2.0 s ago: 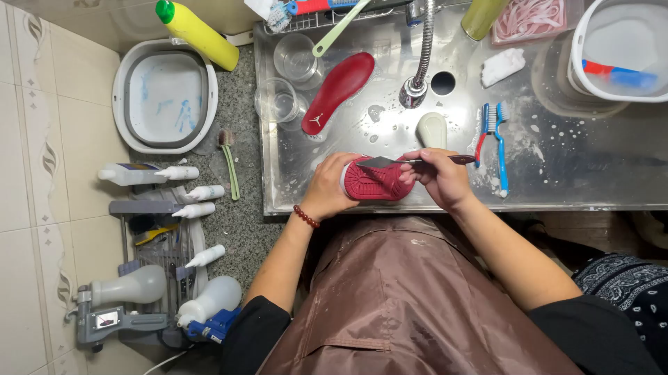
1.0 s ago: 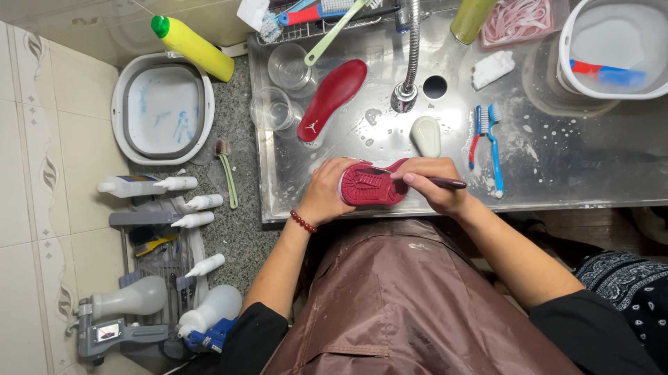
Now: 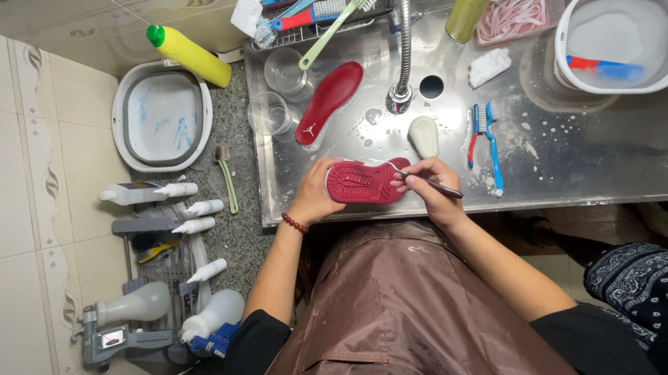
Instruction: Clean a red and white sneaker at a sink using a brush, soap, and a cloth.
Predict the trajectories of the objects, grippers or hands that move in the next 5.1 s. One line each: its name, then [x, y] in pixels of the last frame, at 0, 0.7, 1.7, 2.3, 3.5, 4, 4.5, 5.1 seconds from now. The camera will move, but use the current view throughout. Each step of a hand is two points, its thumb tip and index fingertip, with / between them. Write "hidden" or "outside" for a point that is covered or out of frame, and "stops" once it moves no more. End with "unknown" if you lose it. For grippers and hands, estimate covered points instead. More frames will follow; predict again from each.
palette knife with dark handle: [411, 178] [385, 193] [382, 212] [403, 199] [384, 214] [389, 215] [390, 217] [371, 225]
left hand: [348, 200]/[341, 162] [346, 202]/[342, 162] [359, 204]/[345, 161] [360, 201]/[341, 159] [365, 201]/[343, 163] [364, 203]/[345, 162] [365, 201]/[345, 161] [374, 197]/[350, 159]
right hand: [410, 178]/[410, 172] [384, 196]/[382, 189] [380, 217]/[393, 216] [397, 198]/[396, 198] [377, 213]/[382, 213] [383, 217]/[386, 212] [383, 217]/[387, 214] [364, 225]/[372, 224]

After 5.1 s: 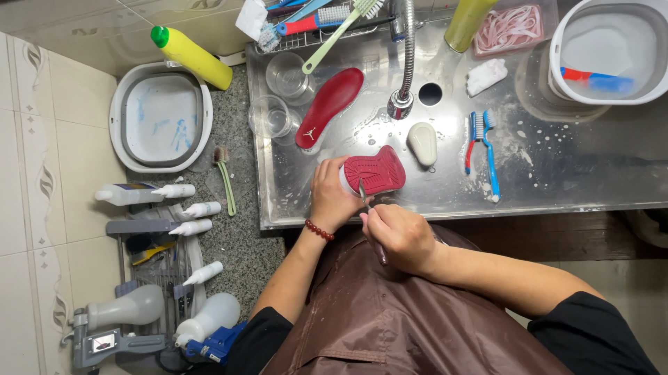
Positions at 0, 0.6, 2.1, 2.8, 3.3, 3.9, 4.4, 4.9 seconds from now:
red and white sneaker: [373, 173] [367, 172] [363, 168] [363, 174] [336, 170] [319, 168] [317, 177] [332, 169]
palette knife with dark handle: [371, 219] [406, 197] [434, 192] [450, 182] [477, 164] [444, 107] [412, 73] [407, 65]
left hand: [372, 195]/[349, 157] [362, 195]/[341, 156] [331, 201]/[318, 155] [344, 206]/[335, 157] [346, 195]/[317, 147] [332, 187]/[298, 149] [324, 197]/[283, 167] [344, 172]/[317, 133]
right hand: [363, 219]/[371, 217] [396, 196]/[400, 190] [443, 195]/[439, 191] [480, 188]/[467, 182] [501, 155]/[500, 157] [463, 117]/[464, 116] [423, 79]/[434, 58] [428, 138]/[431, 115]

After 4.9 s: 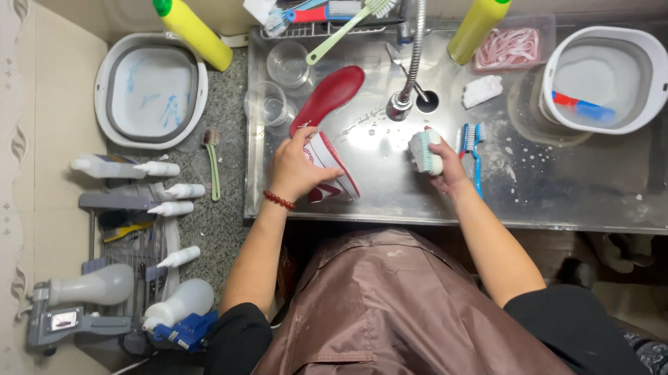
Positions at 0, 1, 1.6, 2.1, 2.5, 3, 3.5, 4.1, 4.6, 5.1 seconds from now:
red and white sneaker: [328, 169] [410, 162] [362, 166] [356, 168] [362, 167] [372, 158] [374, 158] [375, 158] [362, 184] [362, 173]
white scrub brush with teal bristles: [426, 152] [465, 175] [425, 165] [413, 153] [429, 154] [424, 159] [436, 143] [447, 157] [405, 161] [404, 162]
left hand: [340, 173]/[316, 131] [401, 184]/[424, 149] [377, 179]/[380, 139] [378, 180]/[377, 141] [381, 183]/[383, 140] [388, 167]/[376, 126] [386, 173]/[375, 133] [368, 180]/[370, 168] [350, 201]/[366, 157] [355, 195]/[370, 149]
right hand: [423, 145]/[427, 123] [456, 168]/[439, 153] [406, 166]/[422, 144] [390, 173]/[409, 148] [404, 159]/[427, 136] [401, 164]/[425, 147] [414, 146]/[433, 129] [446, 146]/[435, 130] [384, 168]/[391, 138] [374, 178]/[388, 145]

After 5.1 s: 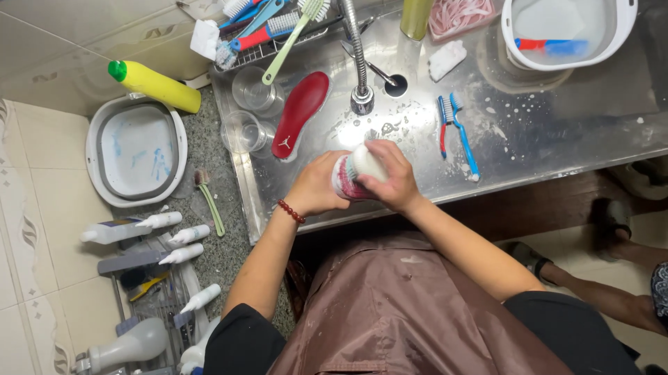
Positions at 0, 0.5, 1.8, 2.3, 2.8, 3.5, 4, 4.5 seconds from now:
red and white sneaker: [350, 180] [348, 177] [354, 163] [328, 149] [326, 172] [348, 184] [363, 182] [360, 185]
white scrub brush with teal bristles: [365, 167] [364, 180] [422, 110] [409, 104] [352, 174] [363, 180] [362, 179] [372, 167]
left hand: [348, 203]/[352, 156] [348, 202]/[351, 159] [344, 183]/[341, 138] [335, 166]/[315, 121] [340, 182]/[319, 144] [354, 203]/[358, 161] [360, 203]/[370, 159] [360, 205]/[363, 163]
right hand: [362, 182]/[368, 148] [358, 195]/[366, 162] [416, 126]/[428, 91] [404, 119]/[416, 83] [346, 187]/[351, 155] [358, 190]/[360, 158] [362, 188]/[364, 157] [370, 183]/[369, 155]

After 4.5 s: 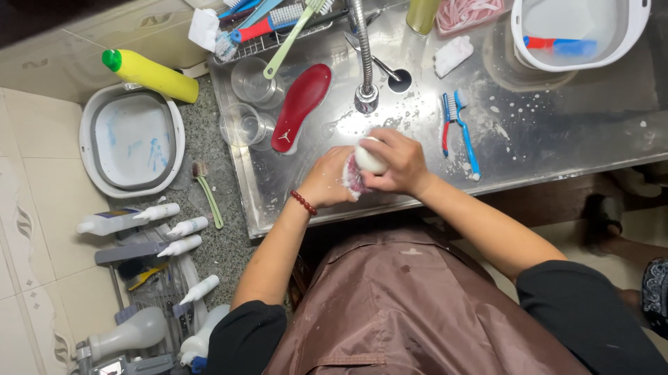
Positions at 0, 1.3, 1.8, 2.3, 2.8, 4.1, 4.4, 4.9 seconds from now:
red and white sneaker: [357, 175] [382, 168] [363, 172] [373, 160] stops
white scrub brush with teal bristles: [369, 157] [351, 177] [377, 150] [374, 165] [372, 155] [387, 164] [385, 168] [397, 170]
left hand: [357, 195]/[361, 153] [360, 192]/[359, 156] [359, 195]/[357, 152] [360, 188]/[355, 146] [363, 197]/[359, 152] [377, 183]/[359, 159] [373, 175]/[360, 156] [373, 185]/[356, 151]
right hand: [368, 173]/[367, 145] [353, 187]/[355, 159] [373, 168]/[375, 142] [369, 182]/[371, 153] [370, 159]/[377, 132] [378, 180]/[394, 151] [378, 182]/[392, 153] [384, 191]/[394, 161]

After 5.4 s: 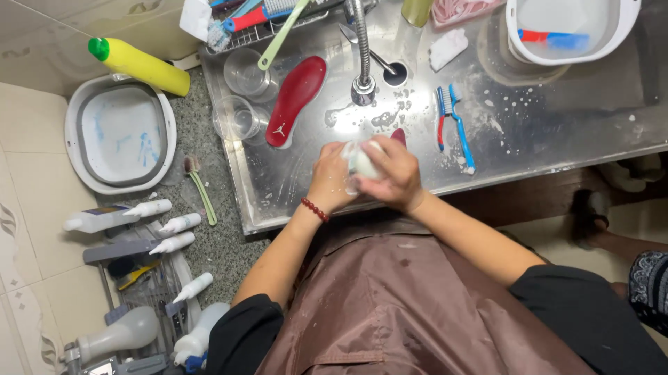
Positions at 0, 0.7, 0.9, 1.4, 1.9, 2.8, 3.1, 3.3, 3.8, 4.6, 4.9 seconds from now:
red and white sneaker: [367, 161] [358, 163] [366, 158] [367, 158] [364, 163] [361, 164] [360, 166] [347, 170] [353, 159] [349, 163] [354, 156]
white scrub brush with teal bristles: [365, 160] [373, 151] [356, 173] [346, 173] [353, 163] [343, 163] [342, 167] [358, 145] [371, 167] [350, 153] [407, 124]
left hand: [363, 179]/[360, 148] [361, 188]/[358, 151] [360, 183]/[357, 153] [353, 185]/[348, 152] [355, 191]/[343, 155] [351, 190]/[339, 159] [353, 189]/[343, 158] [348, 196]/[339, 154] [348, 190]/[332, 150] [345, 194]/[330, 153] [343, 191]/[322, 150]
right hand: [359, 173]/[366, 141] [359, 178]/[355, 148] [350, 192]/[345, 165] [343, 190]/[340, 159] [352, 174]/[354, 144] [345, 183]/[343, 149] [345, 179]/[340, 150] [352, 170]/[347, 143] [363, 194]/[358, 168] [349, 160]/[354, 135] [396, 125]/[406, 106]

